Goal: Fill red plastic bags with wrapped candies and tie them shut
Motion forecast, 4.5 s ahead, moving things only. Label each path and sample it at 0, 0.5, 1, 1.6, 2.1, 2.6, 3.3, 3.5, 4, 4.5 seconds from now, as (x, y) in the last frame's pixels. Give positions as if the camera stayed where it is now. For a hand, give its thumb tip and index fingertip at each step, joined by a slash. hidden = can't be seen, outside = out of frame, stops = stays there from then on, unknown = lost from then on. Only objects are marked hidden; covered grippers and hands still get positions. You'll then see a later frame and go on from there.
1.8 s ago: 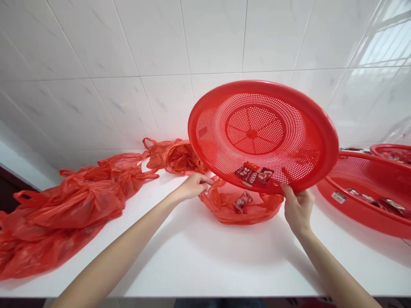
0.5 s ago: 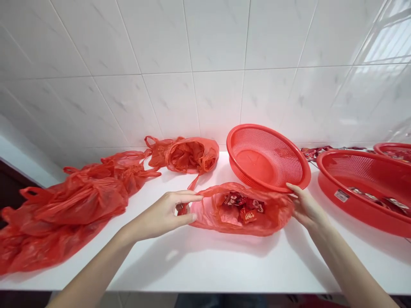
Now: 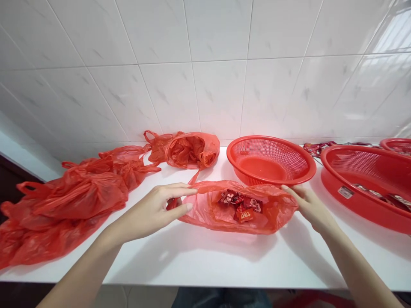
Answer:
red candy packet with white label: hidden hidden (234, 197) (235, 198) (237, 195) (243, 198) (242, 195) (244, 195) (243, 193) (236, 214)
left hand: (193, 202)/(200, 190) (225, 204)/(229, 206) (234, 195)/(237, 202) (241, 200)/(242, 201) (241, 193)/(240, 192) (245, 199)/(244, 203) (244, 198)/(247, 205) (243, 197)/(242, 209) (241, 197)/(245, 205) (226, 203)/(234, 191)
right hand: (281, 185)/(280, 192) (242, 213)/(240, 212) (246, 213)/(238, 194) (240, 196)/(243, 198) (239, 199)/(239, 196) (247, 189)/(250, 198) (247, 190)/(246, 203) (248, 189)/(246, 201) (250, 188)/(248, 201) (241, 200)/(246, 210)

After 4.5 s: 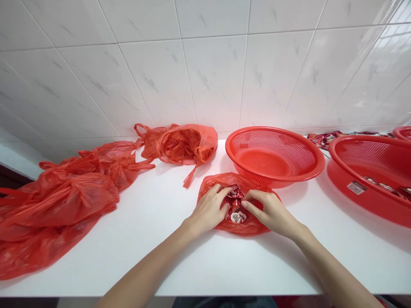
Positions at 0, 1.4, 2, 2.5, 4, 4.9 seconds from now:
red candy with gold label: hidden hidden (239, 190) (242, 198) hidden hidden
left hand: (225, 202)/(233, 189) (232, 190)/(231, 199) (235, 188)/(237, 201) (238, 193)/(235, 205) (226, 192)/(228, 190) (229, 192)/(233, 184)
right hand: (242, 200)/(248, 210) (245, 203)/(239, 191) (239, 200)/(244, 206) (249, 192)/(254, 202) (246, 194)/(246, 200) (246, 205)/(240, 196)

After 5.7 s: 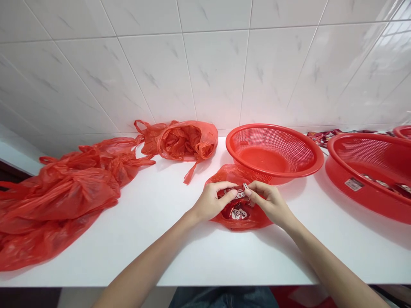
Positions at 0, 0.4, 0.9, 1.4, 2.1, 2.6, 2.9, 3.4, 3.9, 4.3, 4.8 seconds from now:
red candy packet with checkered ends: (236, 193) (236, 194) (238, 198) (239, 187) (241, 195) (243, 193) (244, 194) (244, 191) (243, 192) (257, 181) (235, 192)
left hand: (238, 192)/(243, 191) (242, 196)/(244, 196) (245, 203)/(243, 199) (240, 190)/(242, 188) (238, 190)/(233, 202) (238, 190)/(231, 201) (241, 195)/(232, 206) (242, 196)/(243, 204) (242, 201)/(242, 214) (235, 194)/(236, 200) (228, 197)/(232, 182)
right hand: (244, 190)/(245, 198) (247, 189)/(251, 200) (247, 188)/(254, 201) (241, 196)/(246, 202) (248, 188)/(253, 202) (249, 188)/(250, 204) (250, 188)/(253, 205) (251, 186)/(251, 202) (249, 188)/(249, 206) (261, 179)/(258, 195) (249, 207)/(242, 190)

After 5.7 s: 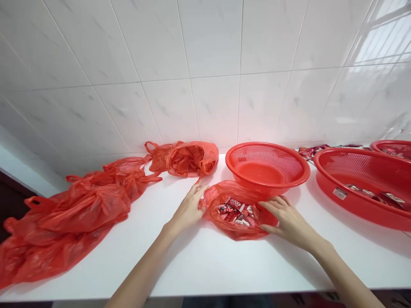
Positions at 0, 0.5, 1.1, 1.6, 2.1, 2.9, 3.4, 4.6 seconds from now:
red plastic bag with candies: (238, 210) (230, 195) (205, 241) (192, 273) (215, 216) (224, 214) (220, 212) (236, 205)
left hand: (204, 206)/(211, 188) (171, 147)/(180, 144) (174, 152)/(177, 147) (166, 147)/(171, 144) (179, 138)/(181, 132) (222, 149)/(222, 147) (221, 154)/(222, 136) (205, 145)/(208, 127)
right hand: (263, 222)/(257, 209) (285, 149)/(287, 147) (237, 171)/(236, 160) (257, 286)/(241, 250) (251, 147)/(246, 146) (256, 140)/(256, 134) (237, 164)/(236, 162) (258, 150)/(255, 161)

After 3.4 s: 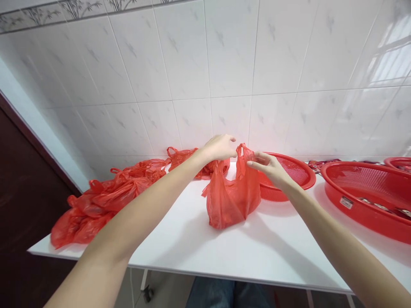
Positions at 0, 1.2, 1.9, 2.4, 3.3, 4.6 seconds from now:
red plastic bag with candies: (232, 198) (246, 190) (244, 196) (243, 200) (244, 208) (237, 204)
left hand: (235, 155)/(236, 142) (224, 146)/(227, 133) (228, 165)/(227, 163) (236, 151)/(227, 159) (236, 171)/(235, 170) (237, 170)/(241, 175)
right hand: (247, 162)/(246, 162) (264, 152)/(262, 162) (264, 156)/(262, 165) (246, 161)/(251, 170) (240, 163)/(240, 178) (238, 170)/(231, 162)

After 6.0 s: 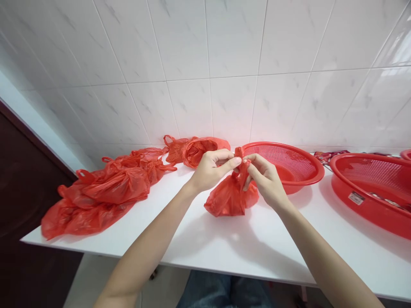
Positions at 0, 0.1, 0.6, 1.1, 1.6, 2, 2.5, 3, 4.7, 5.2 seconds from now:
red plastic bag with candies: (231, 195) (237, 202) (248, 211) (243, 215) (239, 232) (160, 159) (132, 168) (117, 174) (119, 166) (119, 166)
empty red plastic bag: hidden hidden hidden hidden hidden hidden hidden hidden (232, 193) (226, 204)
left hand: (244, 159)/(240, 168) (245, 165)/(243, 170) (254, 190)/(252, 188) (248, 187)/(238, 198) (239, 192)/(240, 207) (149, 128)/(153, 137) unknown
right hand: (243, 161)/(241, 166) (240, 160)/(240, 165) (250, 171)/(243, 161) (259, 163)/(252, 160) (262, 163)/(266, 159) (277, 189)/(274, 186) (280, 209)/(278, 211) (273, 210)/(270, 214) (243, 203)/(253, 179) (260, 187)/(258, 193)

